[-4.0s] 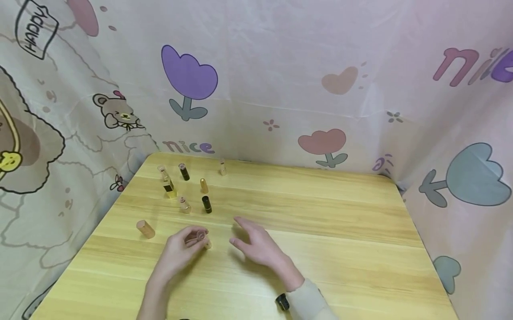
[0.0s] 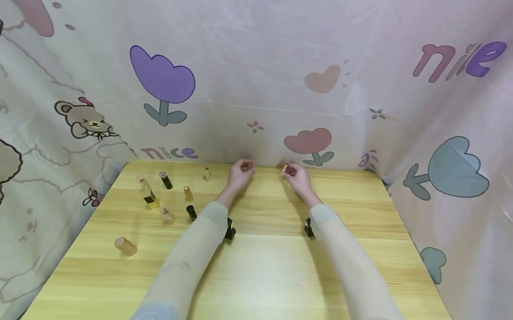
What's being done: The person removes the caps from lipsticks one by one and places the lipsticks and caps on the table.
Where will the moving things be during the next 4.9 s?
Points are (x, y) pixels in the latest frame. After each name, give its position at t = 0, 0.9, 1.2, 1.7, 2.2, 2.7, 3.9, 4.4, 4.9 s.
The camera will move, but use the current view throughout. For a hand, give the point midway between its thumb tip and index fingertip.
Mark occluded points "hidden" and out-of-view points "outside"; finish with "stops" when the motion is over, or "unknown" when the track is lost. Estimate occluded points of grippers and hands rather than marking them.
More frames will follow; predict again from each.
black and gold lipstick: (193, 217) (193, 217) (193, 217) (193, 217) (193, 217) hidden (191, 216) (201, 217) (220, 213)
black lipstick cap: (191, 211) (191, 211) (191, 211) (191, 211) (191, 211) hidden (188, 212) (193, 211) (206, 207)
left hand: (248, 166) (251, 167) (250, 167) (244, 165) (234, 169) (200, 181) (185, 212) (189, 210) (200, 207)
right hand: (279, 172) (275, 171) (274, 172) (277, 168) (280, 165) (270, 179) (222, 209) (211, 211) (213, 213)

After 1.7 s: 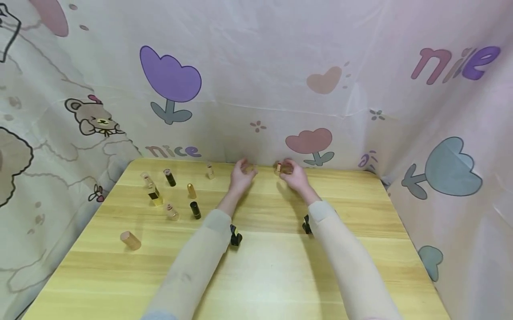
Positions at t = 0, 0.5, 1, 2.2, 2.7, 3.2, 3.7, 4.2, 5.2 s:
black and gold lipstick: (197, 215) (197, 215) hidden (194, 213) (204, 214) (222, 210) (231, 209) (231, 208) (235, 209)
black lipstick cap: (195, 208) (195, 208) hidden (192, 208) (197, 208) (210, 204) (215, 202) (215, 202) (219, 205)
left hand: (246, 164) (237, 167) (205, 177) (189, 208) (192, 206) (203, 203) (209, 201) stops
right hand: (278, 167) (282, 164) (272, 176) (226, 205) (214, 208) (216, 209) (220, 209) (220, 210) (223, 211)

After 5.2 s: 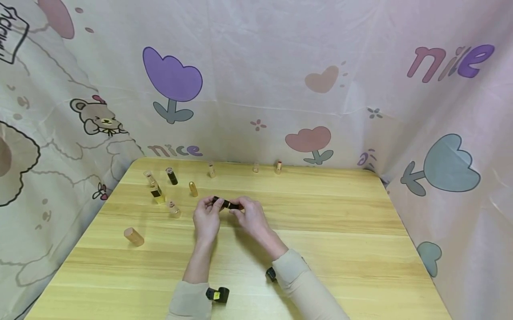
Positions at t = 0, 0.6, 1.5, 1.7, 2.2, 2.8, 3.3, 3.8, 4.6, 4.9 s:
black and gold lipstick: (236, 206) (237, 203) (245, 201) (246, 198) (263, 181) (280, 172) stops
black lipstick cap: (220, 202) (224, 194) (187, 186) (198, 189) (230, 180) (244, 166) (251, 168) (255, 171) stops
left hand: (212, 199) (216, 192) (181, 183) (191, 185) (226, 178) (242, 166) (250, 170) (253, 172) (252, 175) (246, 176)
right hand: (224, 208) (226, 206) (238, 205) (240, 202) (258, 184) (274, 174) (275, 177) stops

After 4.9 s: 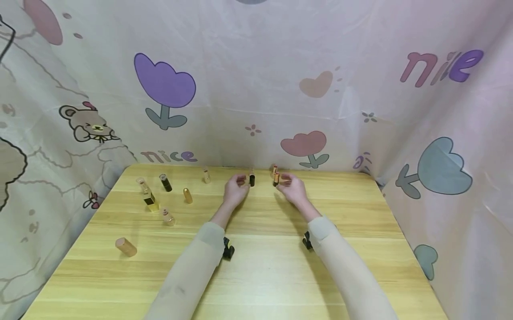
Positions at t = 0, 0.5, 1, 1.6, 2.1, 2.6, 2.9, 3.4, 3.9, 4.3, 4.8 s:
slim pale-gold lipstick: (207, 180) (207, 180) (207, 180) (212, 181) (216, 182) (226, 180) (230, 178) (232, 179) (234, 179) (243, 181) (262, 180)
translucent pinkish lipstick cap: (206, 174) (206, 174) (206, 174) (204, 174) (209, 176) (218, 178) (221, 177) (222, 176) (221, 173) (210, 170) (227, 174)
left hand: (242, 181) (218, 171) (197, 165) (200, 170) (201, 172) (209, 173) (212, 172) (215, 171) (213, 168) (204, 165) (223, 172)
right hand: (274, 181) (271, 179) (247, 184) (229, 184) (227, 182) (224, 180) (222, 179) (223, 179) (228, 181) (236, 183) (254, 181)

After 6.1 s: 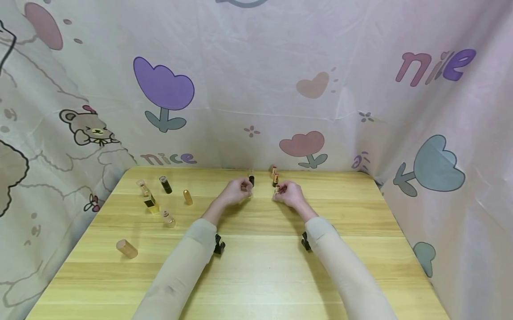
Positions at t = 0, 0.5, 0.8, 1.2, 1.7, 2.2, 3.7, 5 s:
gold lipstick: (188, 201) (188, 201) (188, 201) (188, 201) (188, 201) (188, 201) (190, 197) (230, 194)
rounded gold lipstick cap: (187, 195) (187, 195) (187, 195) (187, 195) (187, 195) (187, 195) (187, 192) (218, 190)
left hand: (246, 192) (247, 193) (247, 193) (245, 193) (240, 190) (219, 178) (183, 192) (213, 188)
right hand: (270, 195) (270, 196) (270, 195) (272, 193) (275, 186) (273, 177) (222, 194) (220, 197)

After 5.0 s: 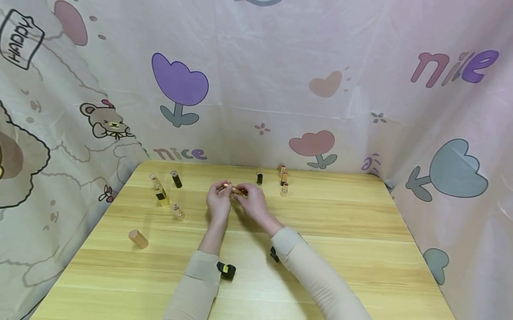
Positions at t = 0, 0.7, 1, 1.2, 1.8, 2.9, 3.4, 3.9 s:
gold lipstick: (239, 191) (241, 191) (244, 191) (247, 191) (266, 186) (288, 202) stops
rounded gold lipstick cap: (227, 187) (228, 186) (224, 185) (222, 185) (239, 187) (258, 200) (258, 202) (259, 204)
left hand: (223, 184) (226, 183) (221, 182) (219, 182) (238, 186) (255, 203) (256, 205) (251, 195)
right hand: (229, 193) (232, 192) (237, 193) (240, 193) (258, 187) (281, 206) stops

